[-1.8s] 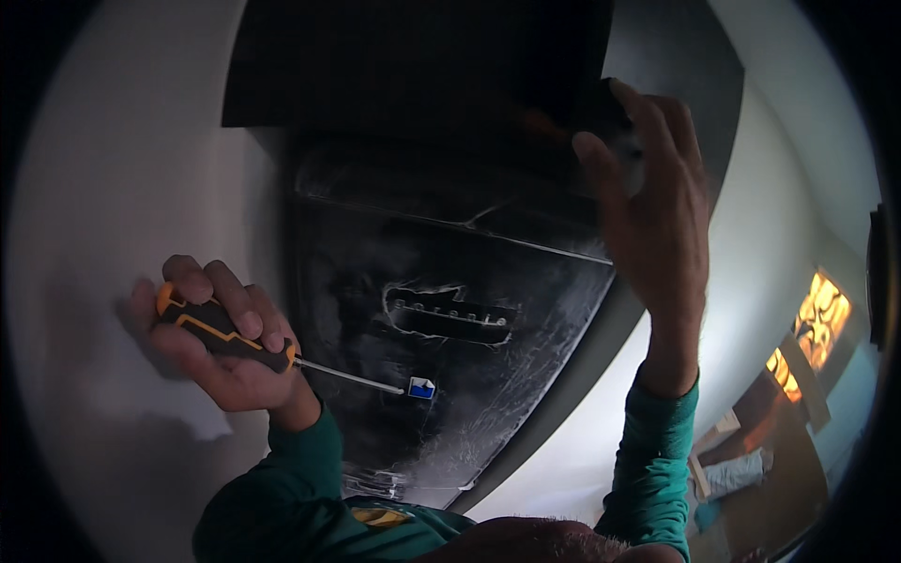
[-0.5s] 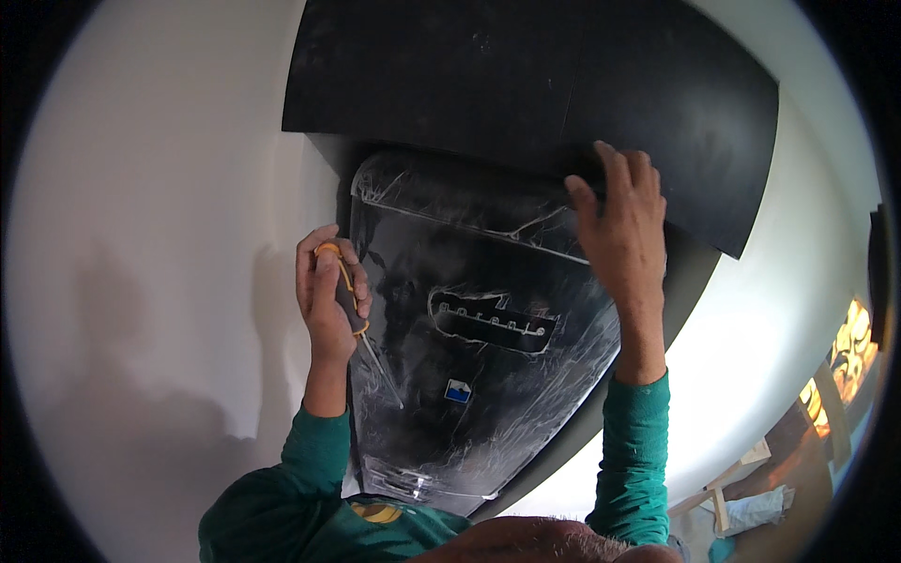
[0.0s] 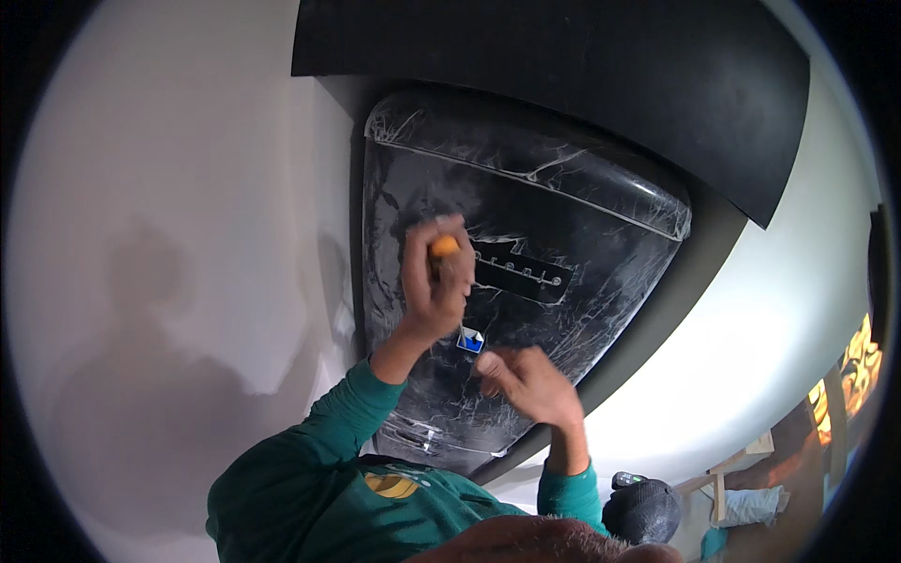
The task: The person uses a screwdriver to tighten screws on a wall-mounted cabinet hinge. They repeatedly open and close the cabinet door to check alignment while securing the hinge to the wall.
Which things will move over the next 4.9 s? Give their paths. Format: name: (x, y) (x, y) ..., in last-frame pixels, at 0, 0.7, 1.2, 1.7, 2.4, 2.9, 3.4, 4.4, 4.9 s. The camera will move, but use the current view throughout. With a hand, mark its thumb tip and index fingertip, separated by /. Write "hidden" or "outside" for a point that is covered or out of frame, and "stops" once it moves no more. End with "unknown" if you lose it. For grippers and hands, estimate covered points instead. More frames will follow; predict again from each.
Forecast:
black and orange screwdriver: (453, 274) (509, 407) (550, 418) (564, 434) (510, 427) (526, 437) (521, 449) (531, 438) (522, 442)
left hand: (460, 255)/(458, 226) (527, 363)/(562, 339) (534, 107)/(560, 74) (519, 108)/(541, 45) (552, 118)/(589, 93) (600, 83)/(626, 51) outside outside outside
right hand: (480, 357)/(484, 375) (528, 373)/(505, 372) (572, 397)/(551, 395) (587, 413)/(568, 413) (531, 404)/(512, 402) (548, 415)/(533, 411) (544, 428)/(527, 426) (549, 416)/(532, 417) (540, 421)/(526, 422)

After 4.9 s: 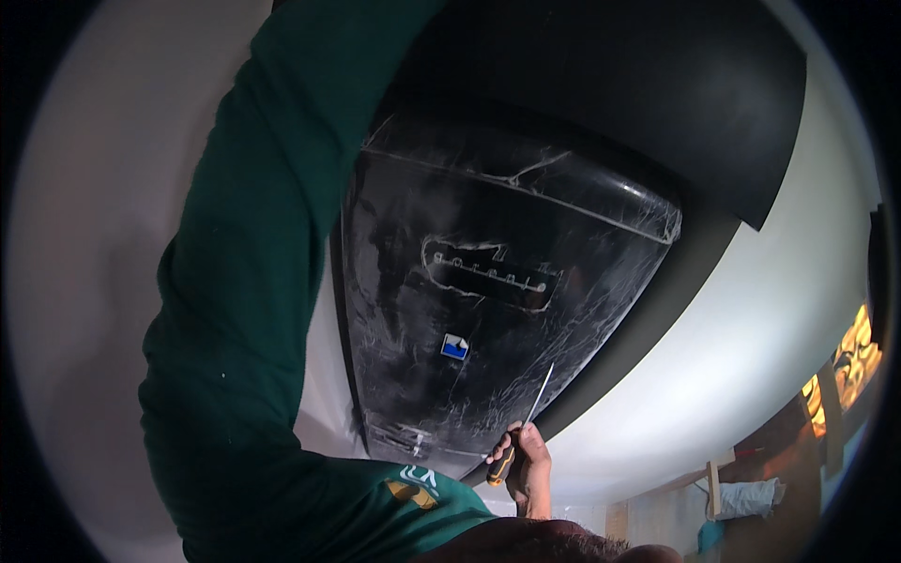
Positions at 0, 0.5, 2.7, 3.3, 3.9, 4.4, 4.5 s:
black and orange screwdriver: (510, 450) (502, 455) outside (446, 28) (433, 29) (413, 31) (431, 31)
black cabinet door: (465, 56) (465, 56) hidden (176, 10) (133, 0) hidden outside
right hand: (527, 429)/(512, 429) (521, 431)/(506, 432) (523, 1)/outside (454, 39)/(455, 42) (445, 52)/(436, 58) (431, 58)/(428, 51) (434, 61)/(432, 52)

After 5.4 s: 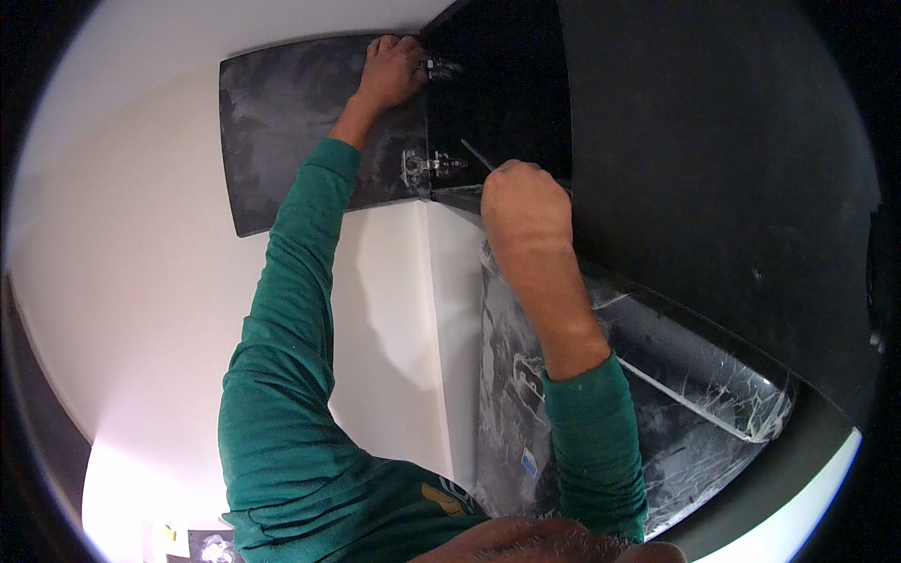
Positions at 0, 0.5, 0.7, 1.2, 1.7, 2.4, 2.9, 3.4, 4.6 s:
black and orange screwdriver: (496, 170) (485, 170) (480, 171) (487, 172) (504, 164) (495, 115) hidden hidden (505, 153)
black cabinet door: (318, 124) (314, 123) (311, 129) (302, 148) (296, 163) (299, 198) (308, 193) (305, 188) (313, 181)
left hand: (417, 74)/(420, 55) (414, 72)/(417, 54) (414, 73)/(410, 53) (426, 64)/(419, 56) (413, 57)/(412, 45) (249, 133)/(241, 119) (284, 127)/(278, 112) (296, 120)/(291, 104) (260, 233)/(228, 210)
right hand: (501, 198)/(505, 188) (499, 205)/(502, 199) (494, 202)/(499, 197) (512, 186)/(514, 187) (506, 171)/(527, 171) (500, 111)/(520, 107) (518, 96)/(530, 90) (511, 89)/(524, 85) (504, 155)/(531, 151)

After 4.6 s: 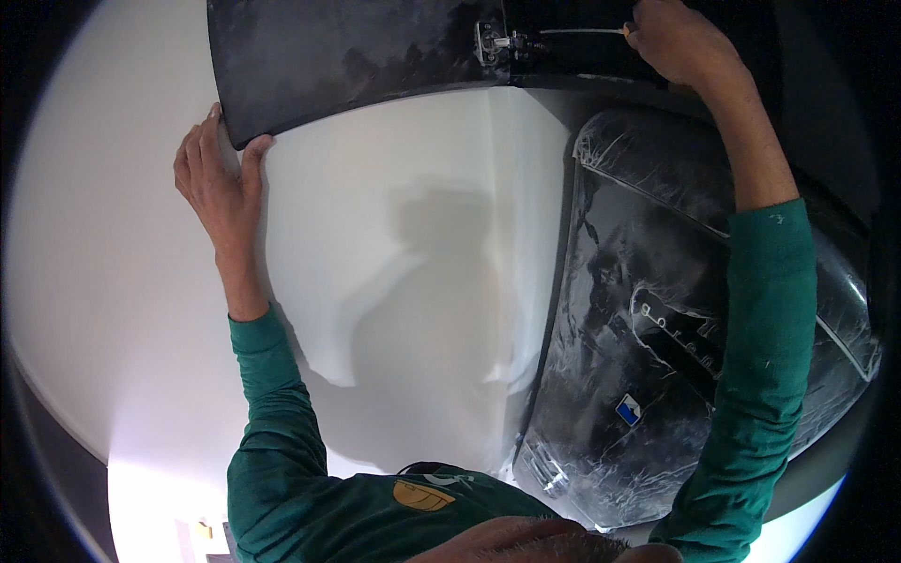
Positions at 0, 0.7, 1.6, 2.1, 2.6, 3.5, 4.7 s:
black and orange screwdriver: (631, 32) (602, 1) outside (626, 1) (637, 35) (618, 61) (608, 48)
black cabinet door: (359, 42) (347, 48) (360, 29) (357, 46) (355, 92) stops
left hand: (269, 135)/(218, 109) (264, 138)/(226, 113) (278, 92)/(218, 85) (299, 125)/(226, 133) (508, 192)/(483, 154) (559, 114)/(551, 93) (555, 106)/(548, 87)
right hand: (635, 33)/(658, 37) (612, 2)/(629, 11) outside outside (636, 30)/(654, 34) (615, 57)/(635, 63) (596, 36)/(634, 61)

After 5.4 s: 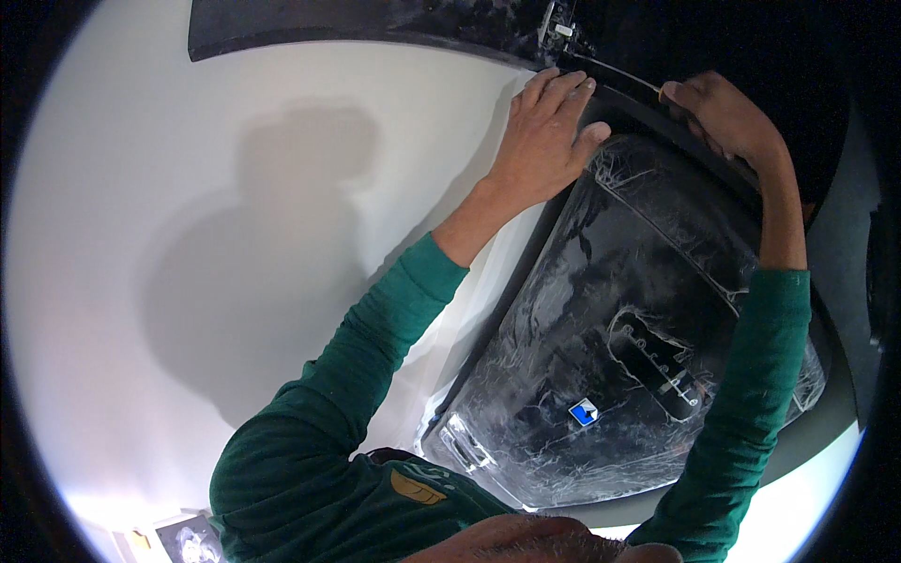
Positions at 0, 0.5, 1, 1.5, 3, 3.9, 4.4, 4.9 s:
black and orange screwdriver: (670, 96) (668, 95) (680, 99) (669, 76) (678, 89) (670, 82) (688, 92) (698, 92)
black cabinet door: (366, 20) (366, 20) (366, 20) (366, 20) (366, 20) (366, 20) outside outside
left hand: (607, 135)/(588, 86) (603, 127)/(587, 84) (608, 121)/(602, 88) (622, 92)/(636, 63) (642, 72)/(654, 74) (574, 91)/(548, 62) (517, 73)/(485, 67) (511, 68)/(490, 64)
right hand: (668, 81)/(684, 113) (665, 79)/(676, 107) (674, 72)/(677, 109) (670, 86)/(687, 79) (679, 92)/(687, 81) (694, 108)/(692, 94) (711, 107)/(714, 93) (705, 76)/(699, 87)

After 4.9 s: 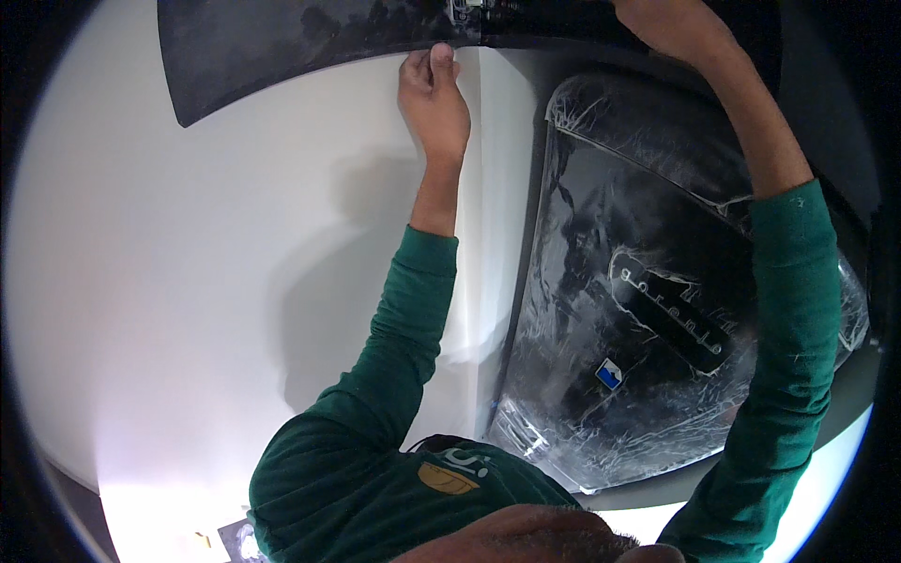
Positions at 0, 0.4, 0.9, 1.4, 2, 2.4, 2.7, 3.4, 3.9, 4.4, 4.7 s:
black and orange screwdriver: (614, 3) (591, 1) (585, 6) (621, 10) (619, 13) (620, 15) (608, 4) outside outside outside outside
left hand: (442, 50)/(435, 52) (433, 50)/(438, 52) (481, 63)/(472, 61) (605, 0)/(616, 3) outside/(611, 2) (607, 5)/(612, 2) (609, 13)/outside (604, 1)/outside outside outside outside
right hand: outside outside/(622, 7) (612, 3)/(622, 24) outside/(626, 17) outside/(621, 20) outside/(623, 24) outside/(627, 18) outside outside outside outside

